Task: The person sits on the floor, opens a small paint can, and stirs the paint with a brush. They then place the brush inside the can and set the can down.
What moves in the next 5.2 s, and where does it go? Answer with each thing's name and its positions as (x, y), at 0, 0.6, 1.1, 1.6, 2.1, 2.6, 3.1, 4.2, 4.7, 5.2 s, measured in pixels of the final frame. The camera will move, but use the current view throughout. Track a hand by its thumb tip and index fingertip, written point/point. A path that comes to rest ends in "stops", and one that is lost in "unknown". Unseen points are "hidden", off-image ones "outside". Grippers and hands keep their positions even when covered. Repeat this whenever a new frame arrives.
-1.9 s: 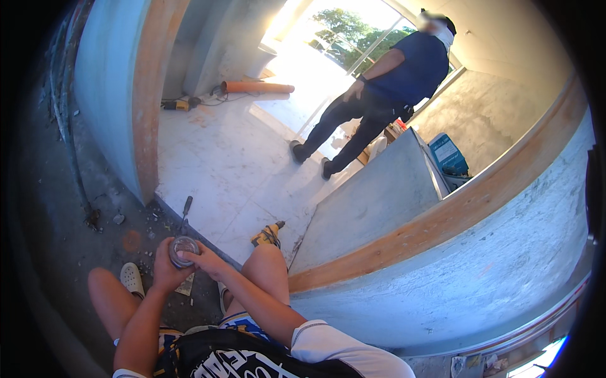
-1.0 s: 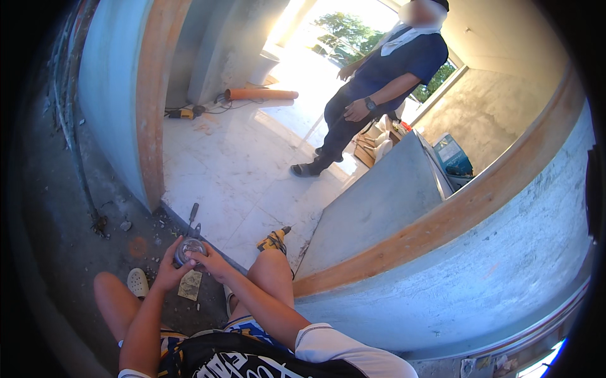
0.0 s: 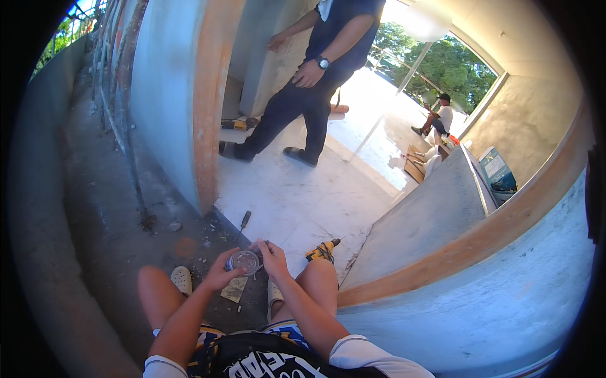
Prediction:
small paint can with brush: (243, 263) (242, 257) (246, 257) (246, 254) (243, 256) (247, 219) (245, 207) (231, 202) stops
left hand: (244, 272)/(236, 249) (242, 265)/(237, 245) (245, 264)/(240, 245) (245, 261)/(236, 240) (242, 261)/(229, 241) (239, 258)/(219, 244) (234, 262)/(221, 253) (212, 240)/(240, 238) (269, 296)/(272, 270) (239, 293)/(237, 285)
right hand: (259, 239)/(251, 246) (241, 254)/(243, 247) (246, 253)/(244, 249) (247, 253)/(246, 248) (247, 252)/(242, 248) (247, 212)/(248, 217) (242, 199)/(247, 209) (214, 263)/(207, 246) (246, 259)/(225, 258) (220, 276)/(217, 276)

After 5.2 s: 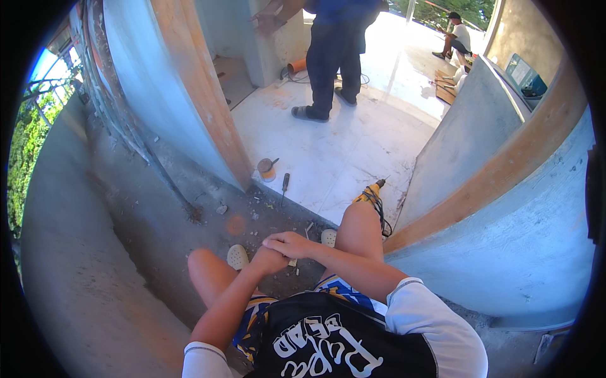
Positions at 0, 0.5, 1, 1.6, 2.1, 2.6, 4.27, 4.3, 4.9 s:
left hand: (289, 256)/(287, 249) (313, 261)/(308, 255) (320, 268)/(309, 268) (309, 248)/(306, 258) (282, 229)/(291, 217) (272, 225)/(269, 223) (254, 220)/(258, 207) (251, 220)/(262, 210) (293, 229)/(316, 246)
right hand: (264, 243)/(263, 244) (281, 242)/(288, 253) (281, 236)/(292, 254) (289, 242)/(292, 242) (274, 238)/(265, 238) (270, 248)/(265, 245) (259, 218)/(244, 216) (254, 227)/(243, 215) (255, 200)/(248, 207)

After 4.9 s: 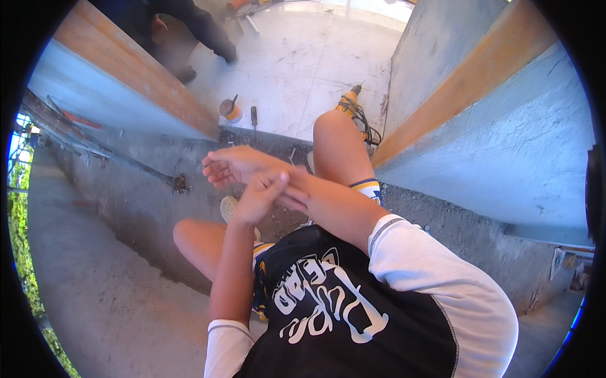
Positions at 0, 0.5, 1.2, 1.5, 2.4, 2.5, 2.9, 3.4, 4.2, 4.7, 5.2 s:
left hand: (259, 163)/(294, 175) (283, 206)/(297, 217) (325, 194)/(358, 195) (294, 147)/(274, 123) (238, 199)/(231, 189) (237, 203)/(229, 193) (240, 195)/(232, 188) (241, 168)/(227, 173) (244, 161)/(228, 173) (312, 121)/(355, 136) (287, 188)/(279, 190)
right hand: (217, 146)/(213, 157) (265, 81)/(239, 92) (254, 91)/(236, 104) (226, 155)/(231, 158) (237, 274)/(246, 261) (212, 305)/(238, 291) (160, 305)/(203, 300) (209, 314)/(226, 310) (209, 311)/(233, 304) (246, 147)/(261, 148) (251, 122)/(253, 127)

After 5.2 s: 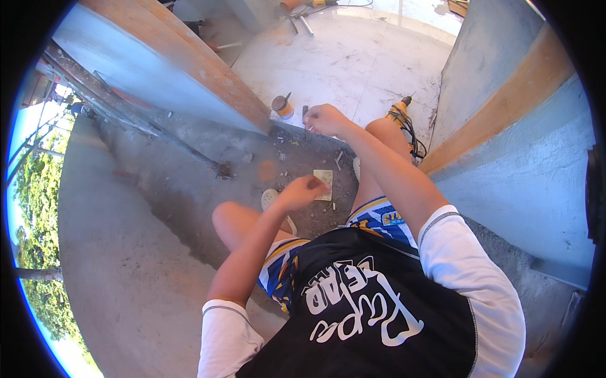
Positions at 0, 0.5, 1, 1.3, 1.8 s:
left hand: (331, 188)/(322, 189) (329, 218)/(320, 213) (330, 221)/(322, 213) (335, 241)/(327, 236) (319, 240)/(312, 242)
right hand: (304, 120)/(304, 125) (310, 196)/(313, 190) (321, 202)/(324, 197) (325, 219)/(326, 214) (314, 204)/(323, 208)

